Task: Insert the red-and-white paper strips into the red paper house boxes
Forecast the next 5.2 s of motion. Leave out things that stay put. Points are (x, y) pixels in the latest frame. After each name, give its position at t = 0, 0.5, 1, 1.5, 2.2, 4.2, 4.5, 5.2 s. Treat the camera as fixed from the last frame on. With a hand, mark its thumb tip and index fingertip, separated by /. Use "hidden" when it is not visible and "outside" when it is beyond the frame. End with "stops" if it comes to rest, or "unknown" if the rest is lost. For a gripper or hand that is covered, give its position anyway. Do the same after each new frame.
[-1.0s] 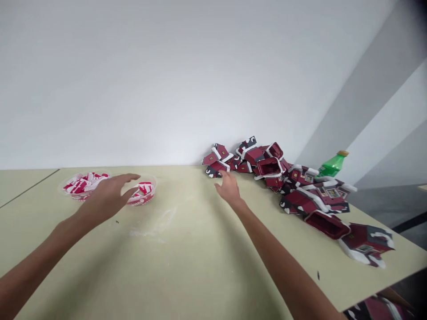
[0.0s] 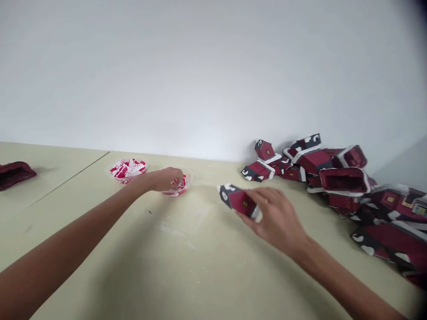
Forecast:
red paper house box: (240, 202) (219, 284) (199, 319) outside (206, 306) hidden hidden outside
red paper house box: (258, 172) (258, 172) (258, 172) (258, 172) (258, 172) (258, 172) (257, 169) (239, 190)
red-and-white paper strip: hidden (180, 194) (203, 263) (201, 276) (204, 278) hidden hidden hidden
left hand: (175, 187)/(176, 188) (183, 184)/(175, 189) (198, 259)/(198, 252) (193, 277)/(196, 274) (191, 274)/(199, 273) unknown
right hand: (239, 208)/(241, 192) (212, 299)/(209, 277) (228, 315)/(223, 294) (210, 287)/(204, 282) (217, 287)/(208, 284) (247, 231)/(244, 210) (254, 177)/(255, 161) (234, 201)/(230, 185)

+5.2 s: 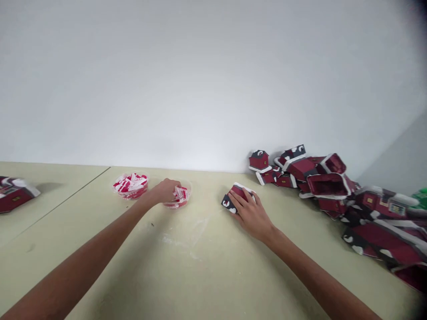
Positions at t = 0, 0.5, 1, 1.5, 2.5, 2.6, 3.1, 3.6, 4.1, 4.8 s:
red paper house box: (238, 199) (213, 246) (219, 288) (214, 275) (217, 281) (217, 281) (217, 279) (216, 277) (213, 276) (218, 293)
red-and-white paper strip: hidden hidden (184, 223) (200, 255) (217, 256) (217, 255) (210, 257) (209, 257) (210, 254) (213, 265)
left hand: (180, 196)/(180, 191) (186, 190)/(183, 189) (181, 223)/(178, 216) (196, 257)/(194, 241) (208, 285)/(203, 244) (208, 286)/(204, 245) (207, 284)/(208, 249) (206, 294)/(206, 247) (200, 302)/(207, 261) (208, 271)/(215, 259)
right hand: (233, 210)/(229, 194) (212, 268)/(204, 229) (211, 239)/(205, 251) (220, 236)/(214, 237) (213, 260)/(208, 248) (214, 259)/(207, 250) (214, 260)/(210, 259) (215, 263)/(209, 265) (213, 264)/(211, 272) (222, 271)/(215, 270)

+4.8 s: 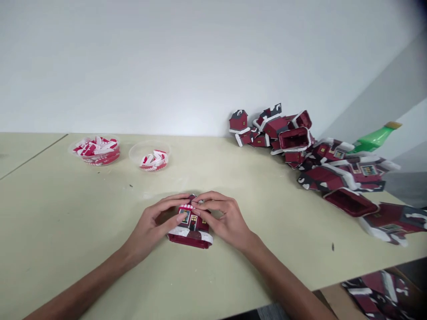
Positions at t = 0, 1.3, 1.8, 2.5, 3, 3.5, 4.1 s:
red paper house box: (191, 223) outside hidden hidden hidden hidden hidden
red paper house box: (238, 122) (238, 122) (238, 122) (200, 168) (181, 199) (188, 201) (171, 191)
red paper house box: hidden hidden hidden hidden (240, 139) (251, 144) (207, 197)
right hand: (196, 210)/(190, 210) (216, 194)/(211, 190) (241, 125)/(252, 112) (199, 165)/(203, 152) (180, 193)/(171, 184) (237, 147)/(247, 142) (236, 198)/(214, 185)

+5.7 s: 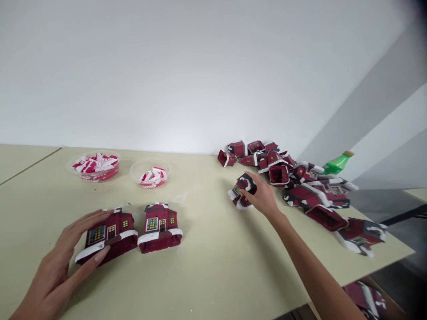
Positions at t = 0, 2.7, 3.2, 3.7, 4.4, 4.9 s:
red paper house box: (243, 191) (197, 234) stops
red paper house box: hidden (235, 208) (226, 223) stops
right hand: (240, 189)/(244, 173) (234, 189)/(226, 191) (225, 195)/(219, 196) (231, 193)/(225, 198) (228, 197)/(223, 201) (227, 198)/(224, 202)

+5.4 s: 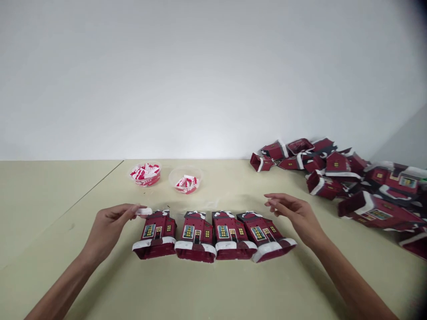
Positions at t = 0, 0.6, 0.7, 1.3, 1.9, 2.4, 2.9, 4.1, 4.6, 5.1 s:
red paper house box: (155, 236) (155, 236) (155, 236) (156, 238) (155, 237) (154, 236) (154, 235) (148, 239) (136, 241) outside
red paper house box: (232, 236) (232, 236) (232, 236) (232, 236) (232, 236) (232, 236) (232, 236) (232, 236) (224, 241) (231, 244)
red-and-white paper strip: (144, 212) (144, 202) (154, 212) (151, 223) (152, 224) (150, 223) (149, 220) (148, 224) hidden hidden
left hand: (143, 206)/(143, 211) (127, 201)/(143, 201) (135, 219)/(147, 207) (148, 232)/(150, 209) (150, 233)/(154, 213) (149, 235)/(153, 214) (149, 236)/(154, 214) (139, 227)/(149, 209) (143, 241)/(157, 229) (57, 198)/(68, 196)
right hand: (270, 201)/(265, 198) (138, 206)/(129, 193) (153, 219)/(144, 213) (152, 224)/(141, 227) (159, 222)/(161, 230) (161, 222)/(168, 233) (157, 220)/(157, 227) (164, 221)/(159, 228) (215, 250)/(205, 225) (289, 233)/(281, 210)

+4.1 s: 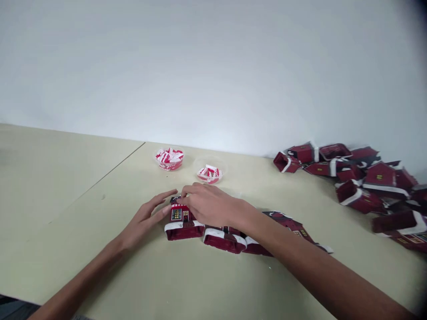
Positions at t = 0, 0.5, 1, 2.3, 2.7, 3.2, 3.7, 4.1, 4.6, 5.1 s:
red paper house box: (183, 220) (174, 220) (42, 162) hidden hidden hidden hidden hidden hidden hidden
red paper house box: (258, 244) (255, 233) (262, 237) stops
red-and-white paper strip: hidden hidden hidden (210, 162) (224, 173) (218, 196) (229, 205) (235, 205) (224, 204) (217, 212)
left hand: (171, 206)/(177, 191) (175, 220)/(185, 212) (97, 167)/(102, 168) (215, 170)/(210, 161) (230, 175)/(229, 159) (224, 197)/(232, 174) (231, 212)/(238, 175) (241, 213)/(237, 165) (222, 204)/(213, 184) (215, 226)/(220, 203)
right hand: (195, 205)/(188, 211) (255, 242)/(242, 215) (331, 238)/(322, 212) (337, 221)/(322, 215) (341, 219)/(332, 212) (225, 203)/(222, 183) (227, 213)/(227, 210) (237, 207)/(237, 205) (230, 208)/(222, 204) (230, 214)/(222, 223)

